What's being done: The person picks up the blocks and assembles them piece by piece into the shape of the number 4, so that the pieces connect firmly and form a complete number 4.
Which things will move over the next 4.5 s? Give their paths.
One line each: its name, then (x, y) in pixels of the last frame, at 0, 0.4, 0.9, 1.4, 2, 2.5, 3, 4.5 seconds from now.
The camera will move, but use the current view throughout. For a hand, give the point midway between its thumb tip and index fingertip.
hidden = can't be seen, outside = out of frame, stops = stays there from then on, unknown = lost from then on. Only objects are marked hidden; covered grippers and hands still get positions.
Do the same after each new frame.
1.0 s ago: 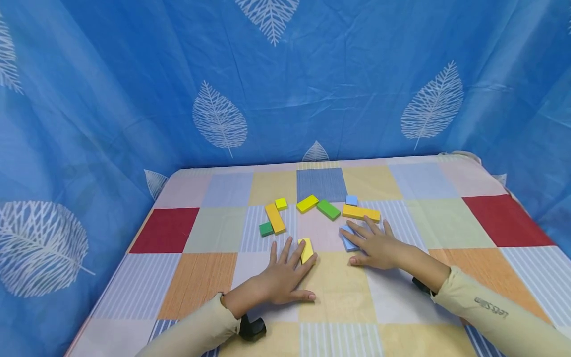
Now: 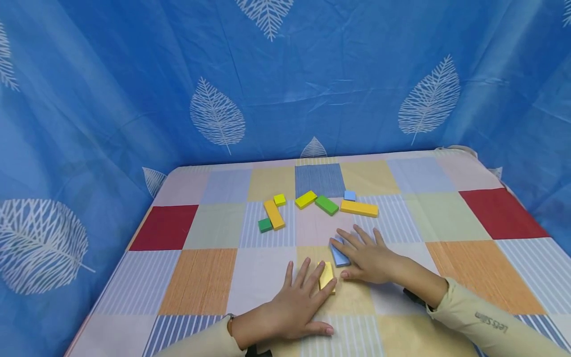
pale yellow rectangular block: (327, 277) hidden hidden hidden (333, 284) (333, 291) stops
light blue rectangular block: (340, 253) (340, 252) (335, 251) (332, 248) (329, 254) (329, 261) stops
small yellow square block: (280, 199) (280, 199) (280, 199) (280, 199) (280, 199) (280, 199) (280, 199) (299, 218)
right hand: (338, 258) (341, 263) (334, 260) (331, 259) (330, 264) (332, 270) (332, 230) (307, 231)

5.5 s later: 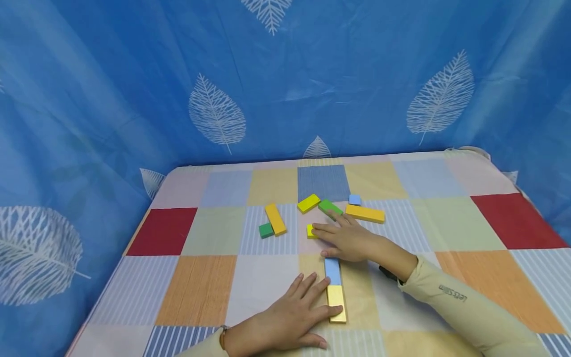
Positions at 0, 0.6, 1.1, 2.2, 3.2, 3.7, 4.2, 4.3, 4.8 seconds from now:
small yellow square block: (313, 231) (329, 244) stops
left hand: (338, 329) (338, 328) (341, 318) (339, 305) (340, 297) stops
right hand: (318, 244) (334, 261) (337, 267) (335, 264) (339, 263) (336, 248) (314, 212) (309, 208) (318, 207)

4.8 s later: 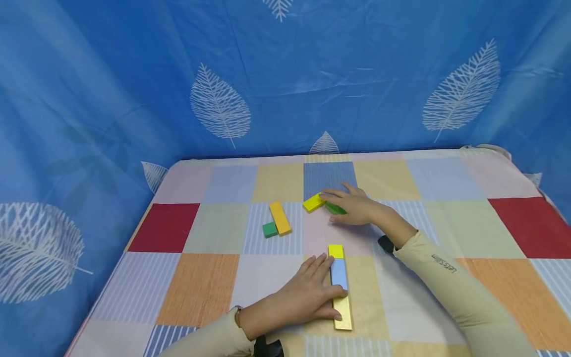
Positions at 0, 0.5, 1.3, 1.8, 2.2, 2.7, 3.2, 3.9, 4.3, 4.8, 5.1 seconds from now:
green rectangular block: (335, 208) (338, 209) (341, 216) (355, 234) (355, 233) (359, 246) (360, 246) (358, 250) stops
right hand: (327, 209) (345, 214) (348, 226) (360, 244) (356, 257) (360, 266) (360, 266) (357, 274) stops

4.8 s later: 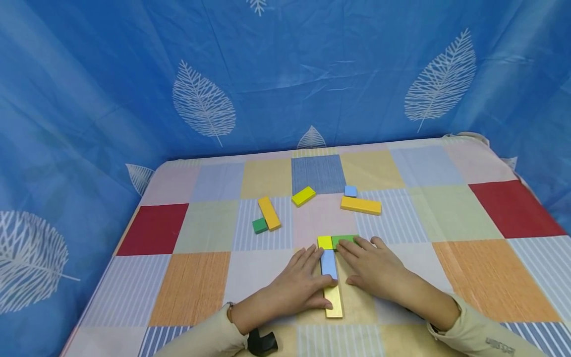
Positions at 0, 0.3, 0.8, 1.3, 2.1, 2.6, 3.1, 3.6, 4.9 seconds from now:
long orange block: (361, 205) (361, 205) (361, 205) (361, 205) (359, 206) (346, 208) (321, 214) (320, 214) (320, 218)
right hand: (344, 265) (345, 265) (345, 265) (348, 249) (370, 221) (357, 225) (326, 232) (320, 220) (322, 222)

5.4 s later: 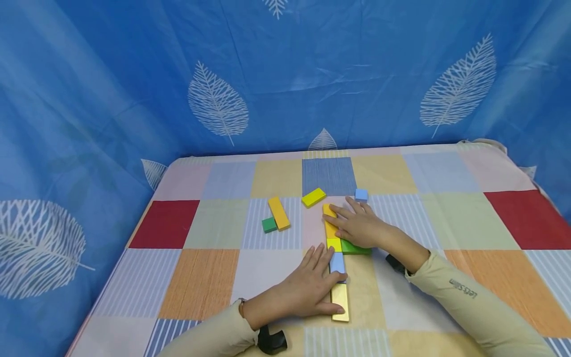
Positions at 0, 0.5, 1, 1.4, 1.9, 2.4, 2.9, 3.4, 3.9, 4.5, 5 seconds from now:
bright yellow rectangular block: (314, 197) (314, 197) (314, 197) (314, 197) (314, 197) (315, 198) (316, 198) (312, 210) (309, 226) (314, 240) (314, 243)
left hand: (348, 295) (344, 289) (342, 292) (341, 291) (317, 243) (320, 212) (323, 216) (318, 230) (313, 247) (317, 257) (320, 264)
right hand: (332, 226) (335, 237) (339, 264) stops

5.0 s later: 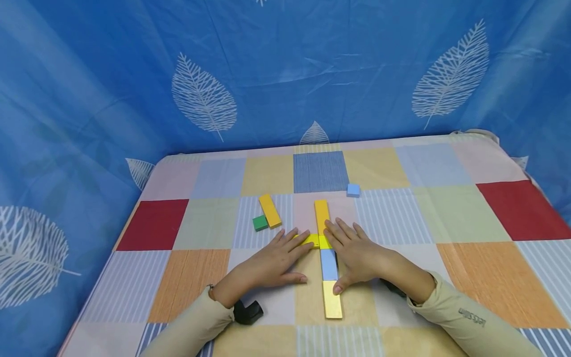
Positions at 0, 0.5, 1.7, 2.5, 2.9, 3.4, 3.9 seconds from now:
small light blue square block: (353, 190) (353, 190) (335, 184) (294, 210) (283, 225) (280, 236) (281, 241)
left hand: (313, 262) (313, 262) (326, 190) (288, 216) (280, 231) (280, 242) (283, 244)

